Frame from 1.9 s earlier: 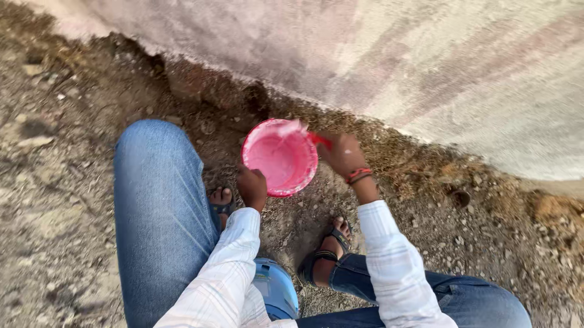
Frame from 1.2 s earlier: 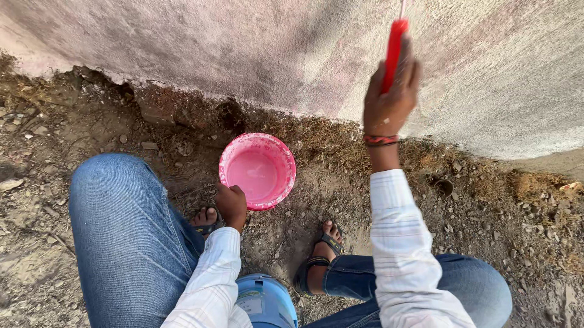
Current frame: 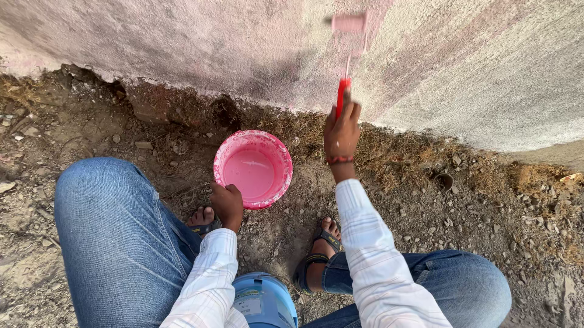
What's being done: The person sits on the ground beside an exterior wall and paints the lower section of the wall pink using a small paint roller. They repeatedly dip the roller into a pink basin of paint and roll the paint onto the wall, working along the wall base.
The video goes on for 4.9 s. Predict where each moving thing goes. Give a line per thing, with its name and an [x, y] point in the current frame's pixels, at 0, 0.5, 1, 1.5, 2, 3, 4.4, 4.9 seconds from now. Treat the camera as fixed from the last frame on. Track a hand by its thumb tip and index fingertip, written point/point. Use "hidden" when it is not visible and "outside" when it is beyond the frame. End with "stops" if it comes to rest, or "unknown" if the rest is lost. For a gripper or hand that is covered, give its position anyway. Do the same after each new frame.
small paint roller with red handle: [345, 80] [337, 21] [314, 102] [314, 97] [339, 75] [378, 55] [386, 59] [360, 90]
right hand: [337, 106]/[351, 90] [323, 59]/[343, 40] [304, 124]/[318, 112] [304, 116]/[319, 106] [321, 98]/[340, 90] [358, 78]/[377, 70] [372, 87]/[390, 72] [351, 114]/[368, 95]

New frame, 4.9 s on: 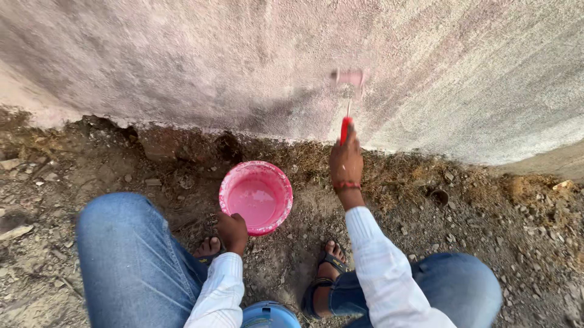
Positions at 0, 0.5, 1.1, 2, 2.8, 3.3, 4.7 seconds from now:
small paint roller with red handle: [348, 118] [293, 178] [269, 202] [353, 23] [334, 34] [324, 63] outside
left hand: [233, 213]/[224, 214] [239, 210]/[223, 205] [240, 210]/[230, 208] [239, 211]/[230, 211] [237, 213]/[229, 213] [236, 215]/[226, 213] [329, 106]/[296, 74]
right hand: [342, 140]/[356, 122] [299, 181]/[298, 173] [271, 204]/[269, 204] [356, 50]/[365, 25] [319, 75]/[339, 58] [307, 92]/[328, 73] [329, 45]/[345, 7]

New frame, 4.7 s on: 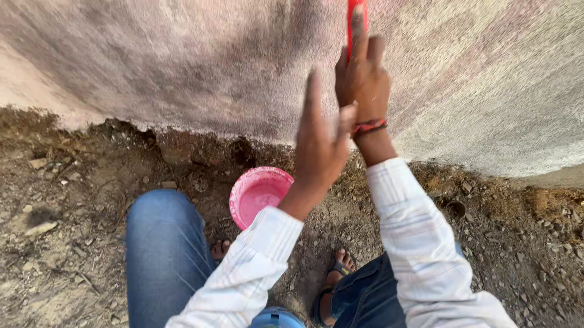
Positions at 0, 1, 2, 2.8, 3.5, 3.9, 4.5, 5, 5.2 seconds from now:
small paint roller with red handle: [357, 5] [341, 61] [399, 54] [392, 100] [388, 105] [463, 41] [482, 46] [414, 109] [470, 57]
left hand: [344, 117]/[312, 85] [346, 128]/[328, 64] [387, 119]/[391, 54] [398, 155]/[383, 100] [399, 156]/[387, 104] [459, 116]/[453, 48] [479, 120]/[472, 50] [426, 160]/[414, 111] [470, 132]/[459, 72]
right hand: [346, 55]/[363, 18] [287, 130]/[294, 103] [331, 110]/[336, 90] [349, 147]/[352, 137] [350, 146]/[353, 136] [390, 108]/[399, 92] [444, 104]/[433, 86] [380, 151]/[384, 140] [426, 113]/[429, 99]

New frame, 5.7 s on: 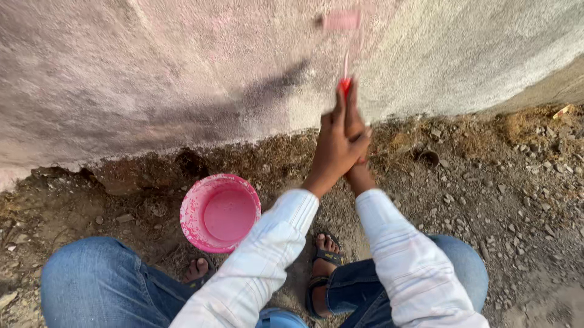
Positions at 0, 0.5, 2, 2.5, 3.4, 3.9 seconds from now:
small paint roller with red handle: [346, 80] [349, 69] [328, 45] [327, 37] [300, 109] [300, 148]
left hand: [369, 133]/[338, 87] [380, 122]/[339, 74] [366, 110]/[317, 64] [380, 98]/[321, 56] [323, 142]/[289, 116] [321, 168]/[298, 156]
right hand: [345, 124]/[334, 120] [338, 110]/[350, 85] [345, 108]/[337, 94] [350, 82]/[348, 63] [304, 134]/[297, 127] [299, 161]/[296, 162]

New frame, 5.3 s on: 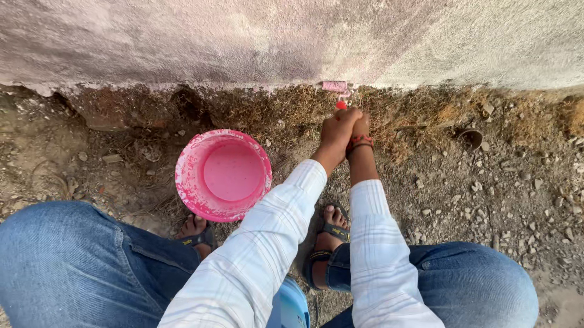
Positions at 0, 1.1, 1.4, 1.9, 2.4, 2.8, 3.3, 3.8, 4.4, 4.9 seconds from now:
small paint roller with red handle: [341, 103] [292, 133] [258, 159] [256, 161] [267, 159] [263, 179] outside [294, 74] [282, 75] [244, 43]
left hand: [359, 108]/[359, 116] [323, 130]/[341, 139] [261, 153]/[291, 146] [268, 149]/[288, 145] [299, 148]/[303, 147] [281, 162]/[292, 157] [363, 87]/[318, 43] [306, 112]/[297, 112] [291, 109]/[299, 112] [262, 86]/[275, 80]
right hand: [339, 101]/[338, 103] [359, 121]/[354, 121] [261, 149]/[268, 149] [257, 160]/[266, 159] [284, 161]/[282, 156] [269, 172]/[275, 173] [330, 47]/[330, 37] [290, 89]/[293, 78] [275, 92]/[278, 88] [250, 73]/[260, 71]

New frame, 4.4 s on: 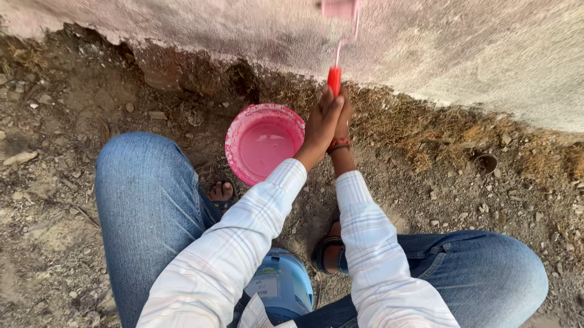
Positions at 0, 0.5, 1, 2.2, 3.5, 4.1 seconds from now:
small paint roller with red handle: [335, 68] [313, 31] [314, 51] [285, 31] [304, 15] [294, 68]
left hand: [340, 99]/[339, 106] [323, 72]/[328, 71] [321, 84]/[319, 93] [291, 63]/[271, 72] [310, 46]/[301, 46] [301, 85]/[295, 87]
right hand: [325, 83]/[326, 80] [312, 59]/[318, 60] [313, 66]/[303, 62] [262, 44]/[268, 49] [293, 37]/[298, 48] [291, 74]/[276, 74]

